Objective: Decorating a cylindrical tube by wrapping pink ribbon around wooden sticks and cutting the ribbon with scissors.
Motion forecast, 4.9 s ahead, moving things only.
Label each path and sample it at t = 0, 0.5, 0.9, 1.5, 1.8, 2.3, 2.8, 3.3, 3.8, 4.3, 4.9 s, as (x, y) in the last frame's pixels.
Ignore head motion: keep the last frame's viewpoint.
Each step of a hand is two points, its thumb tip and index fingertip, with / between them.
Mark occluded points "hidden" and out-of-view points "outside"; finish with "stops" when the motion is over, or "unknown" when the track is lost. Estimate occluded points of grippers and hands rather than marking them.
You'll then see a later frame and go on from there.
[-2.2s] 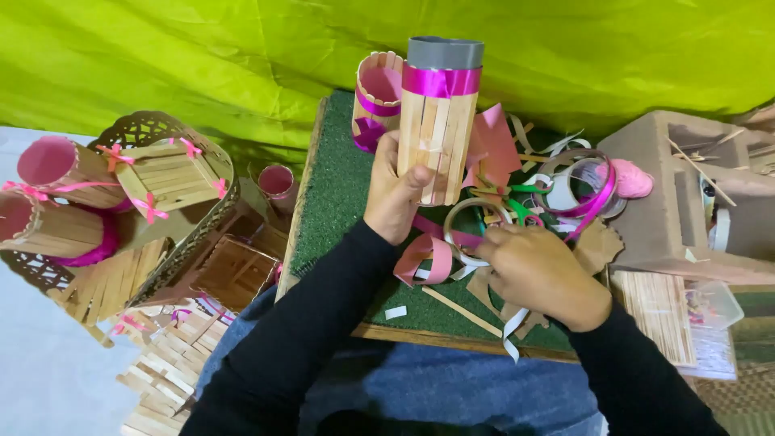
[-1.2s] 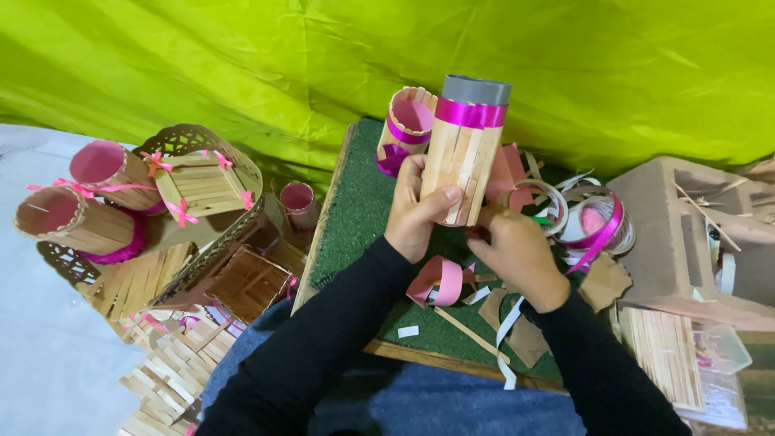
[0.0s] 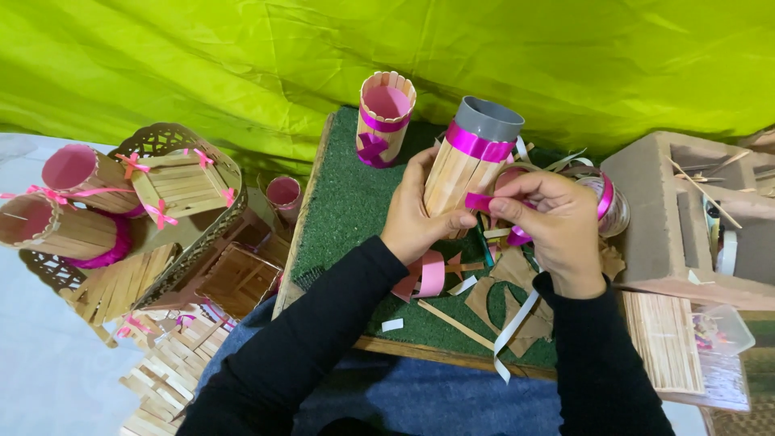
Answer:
gray tube covered with wooden sticks: (470, 163) (474, 167) (476, 168) (472, 170) (472, 175) (475, 180) (479, 185) (479, 191) (477, 199) (489, 206) (487, 201)
magenta satin ribbon: (487, 205) (486, 205) (486, 204) (492, 205) (499, 210) (506, 212) (508, 220) (505, 225) (504, 236) (513, 245) (510, 231)
left hand: (478, 224)/(440, 147) (479, 217)/(452, 161) (478, 210)/(455, 166) (470, 202)/(458, 169) (463, 203)/(461, 168) (454, 205)/(466, 164) (451, 203)/(471, 167) (444, 204)/(482, 177) (439, 206)/(477, 196) (448, 231)/(478, 215) (454, 249)/(478, 206)
right hand: (490, 203)/(502, 190) (487, 204)/(497, 192) (484, 205)/(495, 191) (493, 207)/(508, 201) (502, 208)/(519, 201) (502, 212)/(518, 204) (502, 216)/(516, 211) (504, 219)/(517, 213) (501, 226)/(515, 220) (511, 242)/(536, 174) (509, 227)/(520, 172)

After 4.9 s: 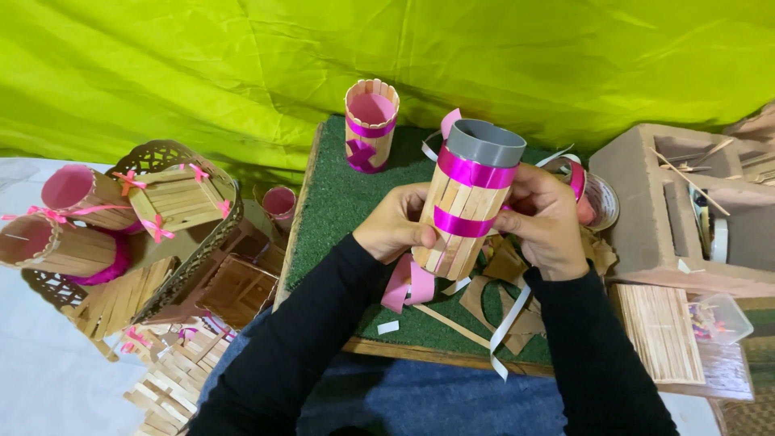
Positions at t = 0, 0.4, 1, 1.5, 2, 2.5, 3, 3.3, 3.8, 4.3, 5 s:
gray tube covered with wooden sticks: (467, 200) (474, 196) (472, 203) (466, 184) (466, 178) (462, 169) (464, 184) (465, 190) (471, 195) (471, 189) (453, 183)
magenta satin ribbon: (487, 226) (493, 223) (493, 227) (500, 202) (506, 198) (507, 198) (500, 213) (491, 219) (484, 230) stops
left hand: (435, 248)/(459, 205) (458, 236)/(467, 207) (459, 249)/(470, 193) (444, 220)/(446, 157) (465, 254)/(434, 151) (451, 235)/(454, 170) (439, 246)/(460, 186) (432, 248)/(463, 193) (419, 243)/(473, 210) (412, 221)/(467, 197) (391, 200)/(459, 204)
right hand: (491, 224)/(499, 170) (494, 218)/(505, 163) (493, 224)/(503, 170) (490, 206)/(509, 147) (494, 205)/(526, 141) (497, 207)/(517, 188) (495, 216)/(512, 208) (494, 219)/(509, 209) (488, 223)/(506, 211) (491, 219)/(508, 206) (488, 214)/(503, 217)

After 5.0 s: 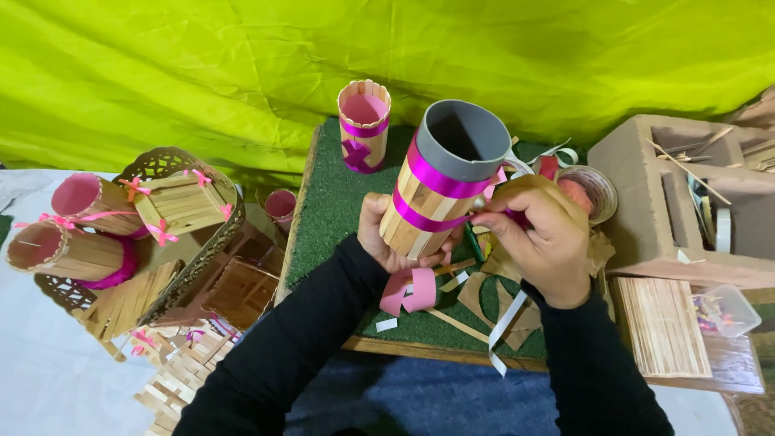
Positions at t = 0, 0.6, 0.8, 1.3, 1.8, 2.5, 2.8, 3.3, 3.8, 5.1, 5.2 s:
gray tube covered with wooden sticks: (442, 180) (453, 183) (465, 180) (467, 165) (452, 177) (438, 195) (444, 199) (444, 198) (447, 182) (420, 161) (419, 162)
magenta satin ribbon: (469, 219) (468, 223) (472, 224) (482, 193) (494, 206) (482, 227) (474, 228) (489, 223) (484, 200) (460, 193) (460, 193)
left hand: (381, 200)/(450, 201) (396, 194)/(458, 201) (414, 185)/(458, 195) (443, 211)/(456, 180) (428, 222)/(449, 196) (402, 248)/(446, 193) (402, 247)/(446, 193) (409, 250)/(455, 192) (428, 233)/(450, 173) (412, 197)/(423, 166) (411, 195)/(424, 166)
right hand: (472, 210)/(488, 212) (474, 216)/(491, 217) (483, 214)/(507, 212) (485, 191)/(509, 200) (501, 208)/(506, 192) (484, 223)/(494, 228) (481, 216)/(495, 224) (469, 229)/(486, 223) (478, 200)/(496, 204) (511, 228)/(523, 223) (511, 227)/(536, 229)

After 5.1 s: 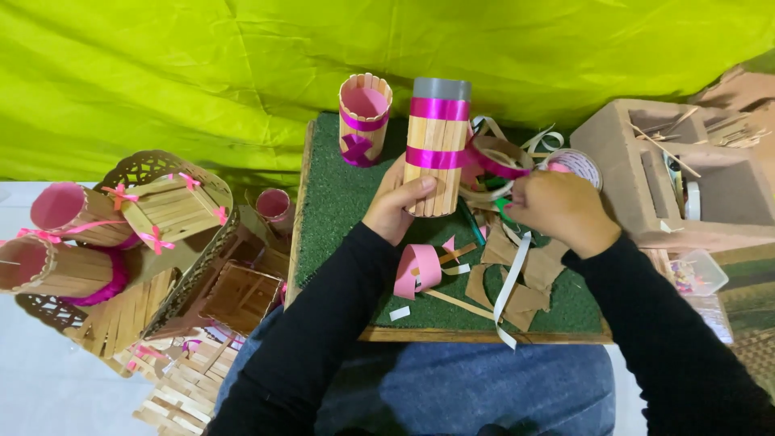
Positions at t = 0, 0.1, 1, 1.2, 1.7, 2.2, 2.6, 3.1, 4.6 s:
gray tube covered with wooden sticks: (436, 148) (435, 148) (440, 154) (440, 154) (429, 158) (438, 166) (442, 166) (442, 168) (449, 169)
green-handled scissors: (509, 208) (514, 211) (558, 221) (524, 235) (511, 239) (486, 233) (474, 222) (474, 222) (484, 222)
left hand: (430, 183)/(436, 153) (430, 181)/(437, 153) (427, 195)/(445, 155) (426, 191)/(436, 155) (423, 199)/(433, 158) (436, 209)/(444, 159) (434, 208)/(445, 166) (439, 209)/(447, 167) (446, 207)/(453, 172)
right hand: (513, 212)/(523, 207) (515, 210)/(537, 212) (558, 258)/(551, 254) (523, 279)/(519, 276) (500, 269)/(523, 246) (482, 281)/(480, 217) (447, 259)/(482, 204) (446, 251)/(484, 211) (474, 261)/(504, 214)

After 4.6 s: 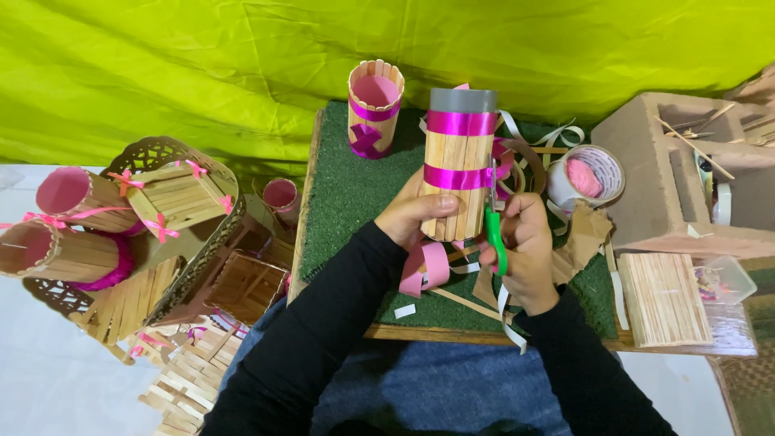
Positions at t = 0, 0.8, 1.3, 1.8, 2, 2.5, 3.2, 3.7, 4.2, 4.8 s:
gray tube covered with wooden sticks: (459, 165) (464, 170) (455, 162) (456, 166) (454, 167) (461, 170) (474, 160) (491, 187) (486, 218) (486, 218)
green-handled scissors: (493, 220) (503, 223) (501, 218) (496, 222) (493, 224) (509, 224) (572, 192) (531, 156) (497, 170) (582, 177)
left hand: (454, 204)/(463, 167) (463, 208)/(472, 169) (445, 197)/(460, 164) (443, 199)/(464, 165) (439, 200)/(461, 164) (452, 206)/(462, 163) (474, 200)/(464, 157) (475, 211)/(462, 168) (459, 175)/(451, 173) (469, 193)/(462, 187)
right hand: (481, 261)/(514, 212) (500, 271)/(512, 216) (487, 254)/(525, 216) (507, 258)/(505, 227) (525, 258)/(500, 232) (519, 263)/(505, 227) (541, 218)/(563, 182) (511, 175)/(533, 144) (495, 180)/(499, 158) (574, 223)/(572, 177)

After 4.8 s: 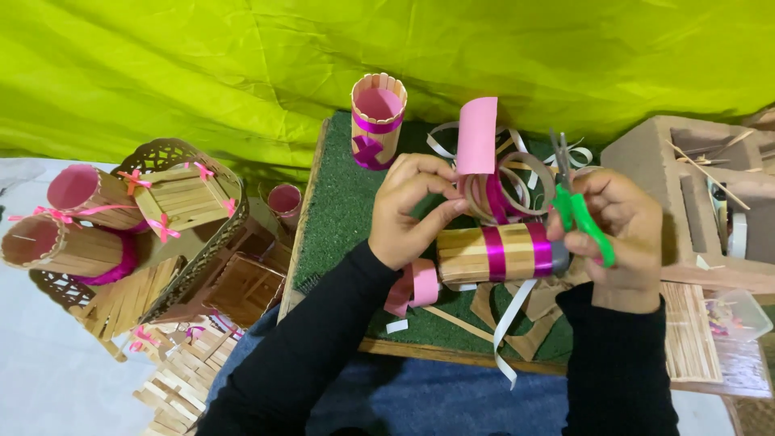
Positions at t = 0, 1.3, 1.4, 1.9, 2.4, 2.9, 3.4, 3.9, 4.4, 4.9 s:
gray tube covered with wooden sticks: (500, 253) (453, 166) (452, 166) (480, 195) (422, 151) (440, 144) (447, 145) (451, 139) (456, 142) (449, 139)
magenta satin ribbon: (496, 200) (496, 200) (496, 200) (496, 200) (496, 200) (495, 202) (535, 202) (565, 182) (515, 219) (515, 219)
green-handled scissors: (570, 200) (533, 211) (533, 211) (546, 207) (546, 207) (546, 207) (546, 207) (546, 207) (546, 207) hidden
left hand: (464, 206)/(457, 201) (435, 187)/(450, 152) (432, 185)/(449, 154) (474, 237)/(477, 178) (414, 165)/(419, 130) (441, 182)/(436, 134) (437, 191)/(441, 137) (446, 193)/(433, 129) (453, 198)/(430, 125) (443, 190)/(439, 144)
right hand: (571, 243)/(573, 194) (533, 227)/(532, 215) (535, 229)/(529, 219) (476, 240)/(497, 185) (547, 166)/(554, 158) (500, 218)/(507, 211) (538, 205)/(530, 170) (579, 168)/(575, 162) (543, 186)/(547, 166) (511, 219)/(516, 196)

